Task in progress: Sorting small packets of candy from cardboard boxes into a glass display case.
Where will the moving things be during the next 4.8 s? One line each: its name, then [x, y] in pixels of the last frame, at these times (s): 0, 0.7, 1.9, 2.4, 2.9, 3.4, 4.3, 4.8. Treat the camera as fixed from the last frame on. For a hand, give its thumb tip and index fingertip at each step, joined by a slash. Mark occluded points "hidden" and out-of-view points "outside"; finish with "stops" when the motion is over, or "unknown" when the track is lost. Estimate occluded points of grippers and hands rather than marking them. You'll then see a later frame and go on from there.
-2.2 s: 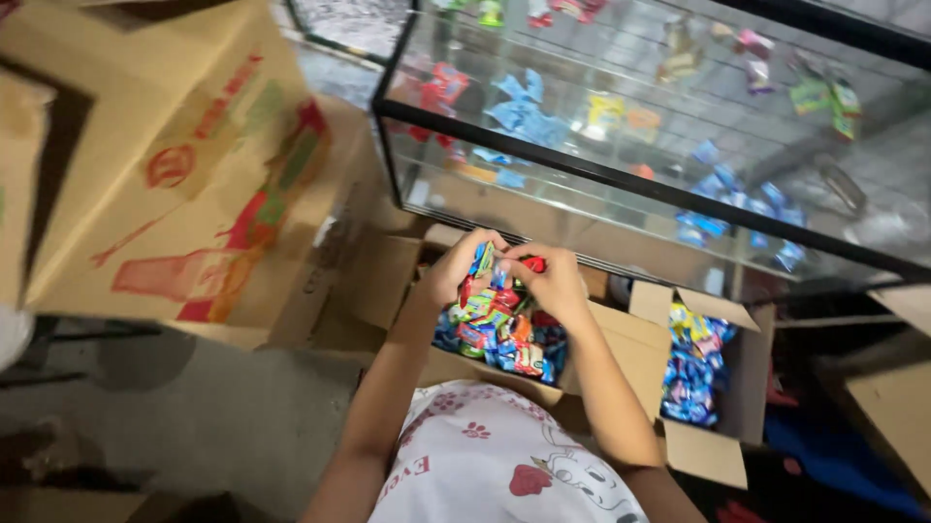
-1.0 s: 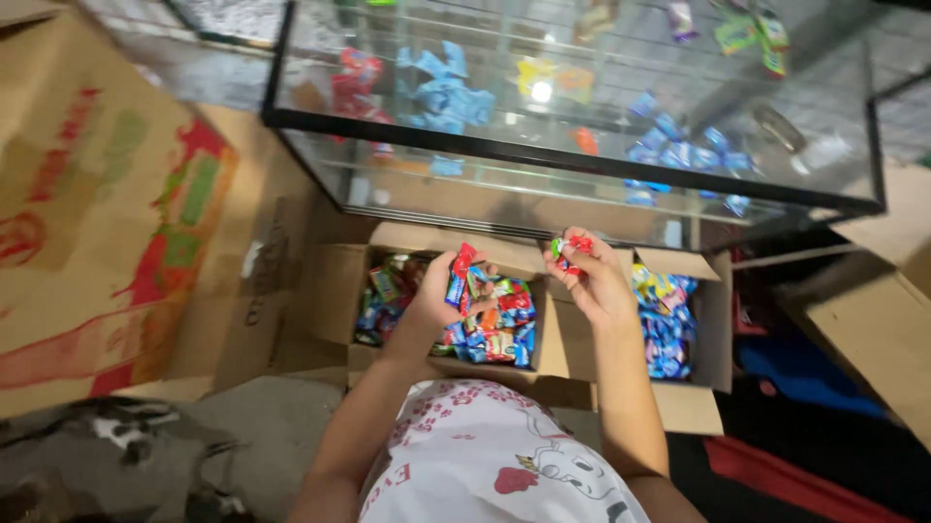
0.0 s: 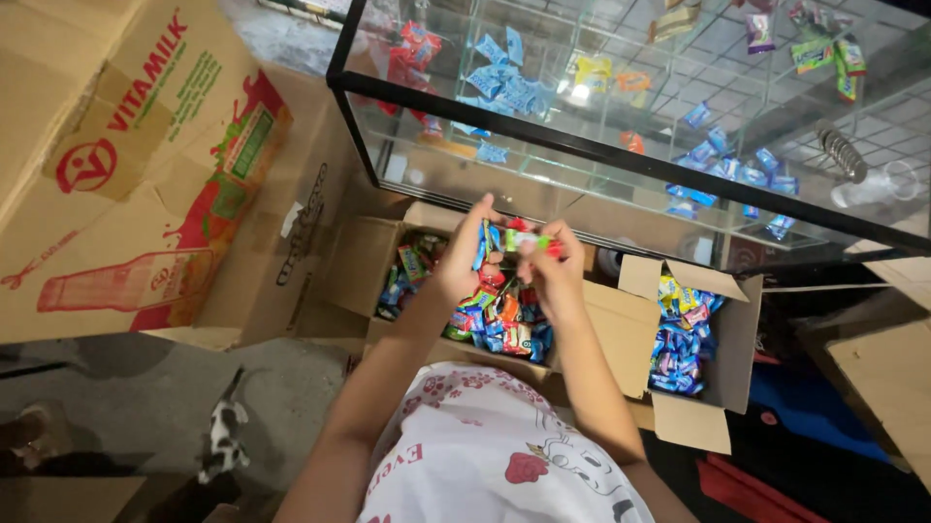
green and white candy packet: [524, 241] [528, 223] [837, 128] outside hidden hidden hidden hidden
red candy packet: [521, 227] [510, 216] [835, 106] outside outside [543, 200] hidden hidden
red candy packet: [553, 250] [530, 257] [852, 191] [598, 15] outside [594, 195] [468, 168] [555, 246]
blue candy packet: hidden [460, 217] [551, 227] [480, 188] [424, 195] [463, 199] [394, 206] [519, 225]
left hand: [487, 201]/[502, 223] [454, 199]/[461, 201] [538, 218]/[548, 214] [459, 184]/[471, 179] [401, 197]/[414, 184] [441, 195]/[449, 188] [376, 209]/[377, 207] [456, 211]/[488, 220]
right hand: [527, 244]/[538, 241] [530, 227]/[524, 212] [832, 147]/[852, 148] outside outside [561, 188]/[575, 171] [436, 157]/[434, 129] [526, 238]/[525, 231]

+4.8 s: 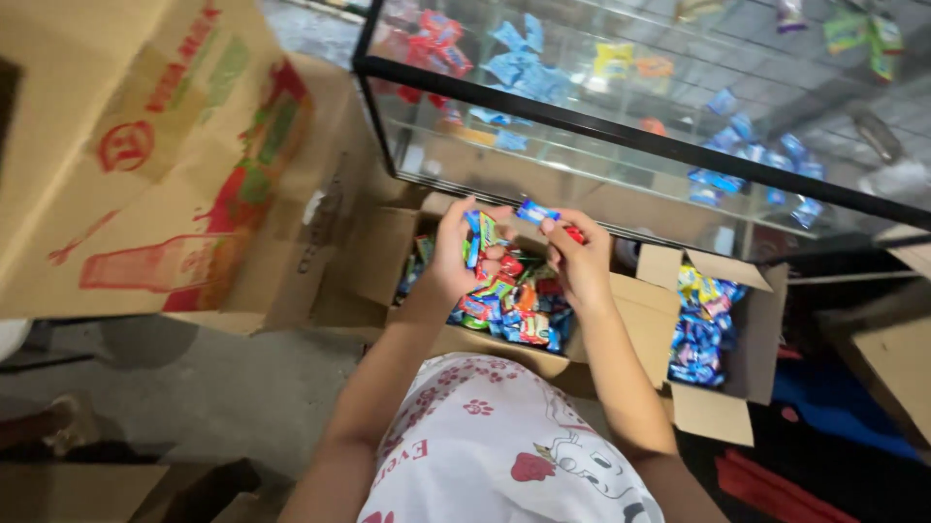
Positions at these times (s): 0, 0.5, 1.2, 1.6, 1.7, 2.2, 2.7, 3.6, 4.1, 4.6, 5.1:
red candy packet: [575, 234] [623, 276] [632, 278] [632, 300] [625, 302] [773, 224] [702, 245] [422, 104] hidden hidden hidden
blue candy packet: [537, 214] [594, 246] [609, 245] [607, 256] [600, 256] [760, 196] [714, 199] hidden hidden hidden hidden
green Fresh gum packet: [490, 232] [509, 245] [535, 263] [549, 270] [549, 269] hidden hidden hidden [433, 244] [485, 238] [551, 224]
blue candy packet: hidden hidden hidden hidden hidden hidden hidden hidden hidden [463, 234] [566, 222]
left hand: [473, 200]/[505, 209] [526, 225]/[554, 223] [532, 249]/[552, 237] [545, 257]/[565, 241] [545, 259]/[563, 242] [545, 261]/[553, 247] [541, 262]/[549, 247] [445, 251]/[450, 233] [424, 239]/[424, 225] [454, 220]/[472, 210] [557, 219]/[580, 204]
right hand: [544, 226]/[544, 219] [598, 259]/[601, 247] [610, 258]/[612, 246] [610, 270]/[617, 279] [607, 270]/[615, 279] [769, 200]/[785, 197] [724, 245]/[721, 213] [435, 119]/[430, 117] [401, 123]/[396, 75] [496, 247]/[490, 235] [578, 268]/[588, 254]

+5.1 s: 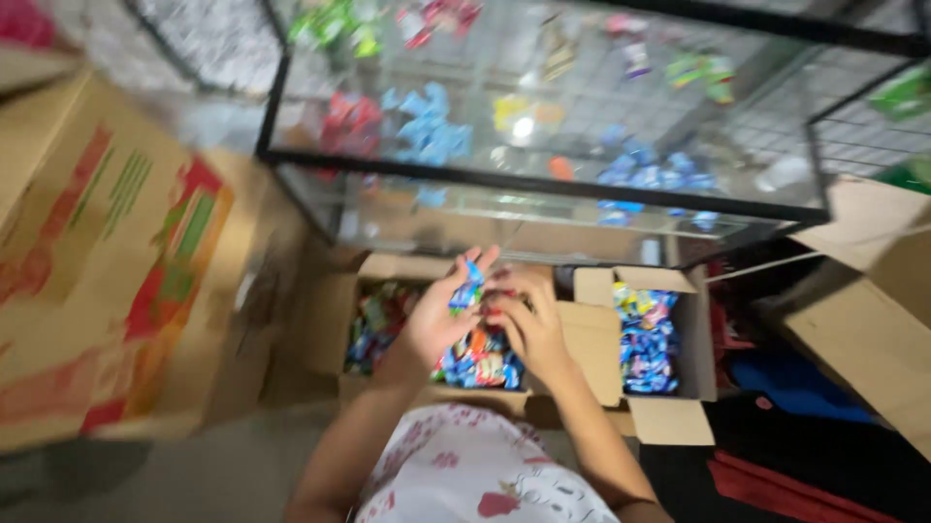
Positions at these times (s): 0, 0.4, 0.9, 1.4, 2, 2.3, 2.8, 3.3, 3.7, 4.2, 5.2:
red candy packet: [492, 307] [512, 244] [429, 107] [310, 140] hidden hidden hidden hidden hidden hidden hidden
green Fresh gum packet: [461, 277] [512, 253] [453, 131] [499, 156] [543, 180] outside hidden hidden hidden hidden hidden
blue candy packet: [473, 273] [464, 264] [383, 274] [321, 273] [425, 250] [529, 216] [580, 179] [558, 234] [631, 205] hidden hidden
blue candy packet: [463, 298] [450, 294] [379, 328] [391, 312] [406, 293] [489, 266] [531, 223] [501, 259] [530, 280] [676, 213] hidden
green and white candy packet: hidden hidden hidden hidden hidden hidden hidden [485, 248] [514, 260] [528, 261] [265, 52]
left hand: [462, 272]/[482, 253] [453, 262]/[467, 248] [388, 282]/[399, 278] [328, 283]/[331, 272] [418, 257]/[430, 247] [518, 223]/[530, 209] [558, 184]/[576, 164] [492, 261]/[499, 235] [521, 269]/[522, 243] [524, 266]/[524, 241] [399, 337]/[396, 326]
right hand: [492, 314]/[495, 299] [517, 254]/[513, 241] [454, 141]/[464, 122] [320, 190]/[320, 181] [550, 197]/[553, 192] [767, 25]/outside [598, 191]/[596, 183] [581, 237]/[578, 237] [628, 213]/[631, 205] [677, 227]/[682, 228] [320, 129]/[326, 133]

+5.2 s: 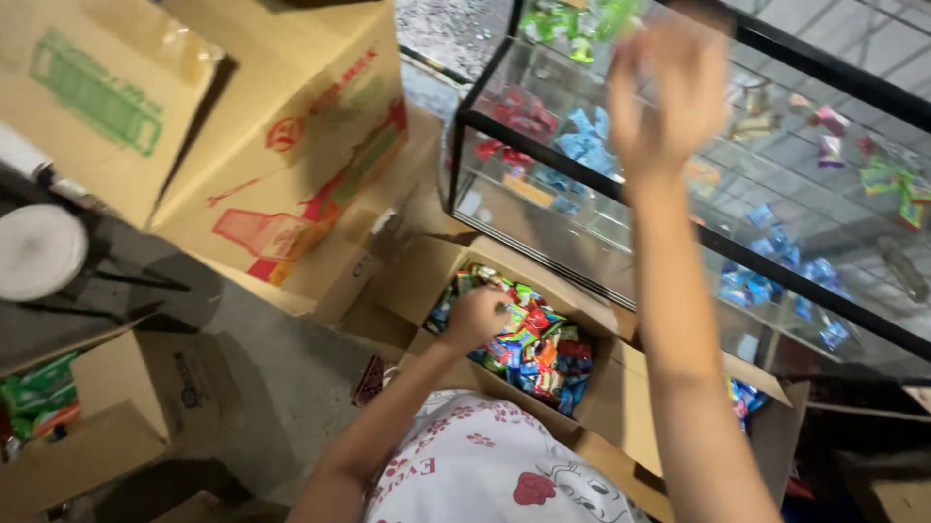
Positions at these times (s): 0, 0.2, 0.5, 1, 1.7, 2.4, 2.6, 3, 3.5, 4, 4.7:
green Fresh gum packet: hidden hidden hidden hidden [591, 343] [595, 339] [609, 334] [854, 310] hidden hidden hidden
red candy packet: hidden hidden hidden hidden hidden [594, 322] [621, 316] [919, 303] outside [617, 237] hidden
left hand: [511, 311]/[511, 300] [522, 330]/[528, 293] [527, 341]/[536, 296] [525, 322]/[533, 301] [522, 307]/[526, 295] [511, 313]/[519, 299] [504, 319]/[515, 303] [508, 322]/[519, 306] [511, 332]/[527, 313] [514, 326]/[530, 311] [518, 311]/[521, 305]

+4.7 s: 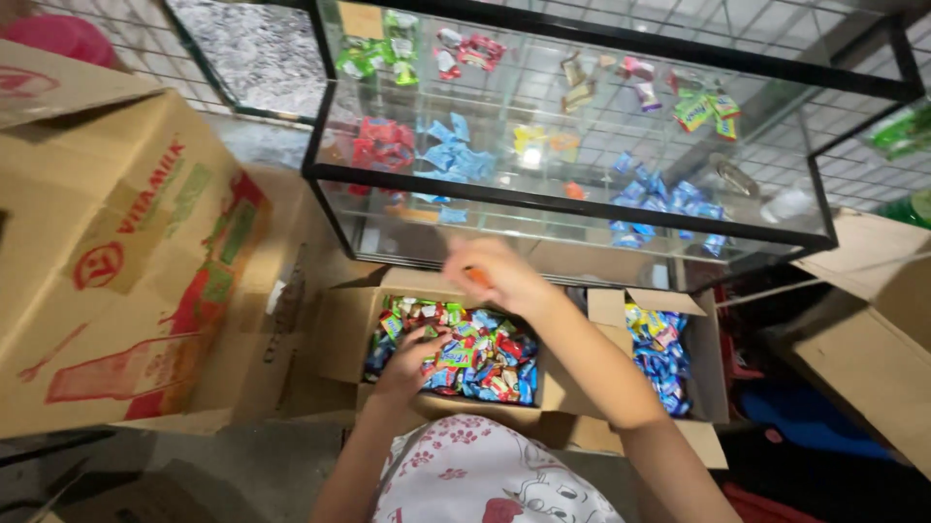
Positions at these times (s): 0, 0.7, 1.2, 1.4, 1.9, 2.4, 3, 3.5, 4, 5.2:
orange candy packet: [477, 276] [548, 251] [574, 217] [571, 193] stops
beige candy packet: hidden [544, 269] [584, 230] [544, 246] [499, 265] outside hidden hidden hidden hidden
blue candy packet: hidden hidden hidden hidden hidden hidden [518, 136] [514, 113] [617, 164] hidden
green Fresh gum packet: hidden hidden hidden hidden hidden hidden [525, 128] [531, 138] [633, 193] [722, 254]
green and white candy packet: hidden hidden hidden hidden hidden hidden [442, 143] [417, 127] [397, 191] [471, 274]
red and blue candy packet: hidden hidden hidden hidden hidden hidden [483, 108] [467, 143] [443, 207] [505, 299]
left hand: [443, 338]/[444, 330] [451, 342]/[446, 334] [447, 339]/[433, 328] [448, 341]/[439, 330] [445, 340]/[439, 329] [429, 326]/[439, 325] [493, 137]/[469, 115] [449, 121]/[449, 114] [430, 185]/[426, 177] [496, 281]/[495, 274]
right hand: [458, 256]/[458, 273] [553, 262]/[536, 246] [592, 228]/[595, 204] [550, 248]/[554, 223] [516, 277]/[515, 270] [637, 46]/[638, 23] [511, 150]/[514, 93] [522, 123]/[519, 105] [628, 175]/[642, 161] [713, 260]/[741, 264]

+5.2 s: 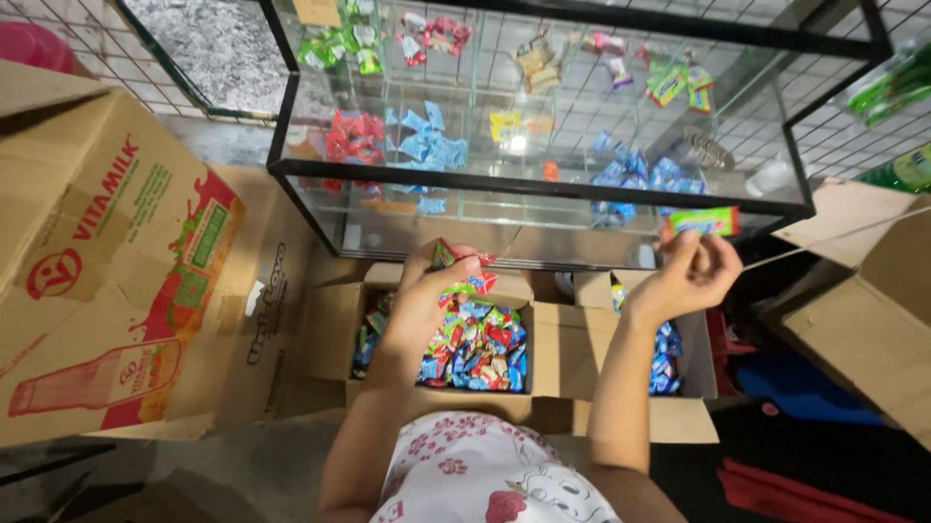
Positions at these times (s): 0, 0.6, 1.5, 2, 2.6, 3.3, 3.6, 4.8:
green Fresh gum packet: [701, 222] [796, 0] hidden hidden hidden hidden hidden hidden
green and white candy packet: [444, 257] [478, 223] [483, 176] [393, 252] [381, 270] [345, 216] [390, 218] outside
red and blue candy packet: [480, 280] [512, 257] [531, 159] [426, 154] [409, 244] [471, 254] [491, 275] [491, 277]
left hand: [470, 263]/[469, 256] [505, 233]/[505, 224] [503, 166]/[508, 153] [384, 218]/[387, 212] [381, 239]/[384, 234] [334, 207]/[345, 182] [394, 225]/[400, 199] outside
right hand: [692, 229]/[720, 231] [802, 25]/[810, 13] [544, 170]/[546, 147] [440, 159]/[440, 141] [416, 243]/[418, 234] [484, 261]/[471, 243] [503, 280]/[492, 263] [503, 283]/[491, 266]

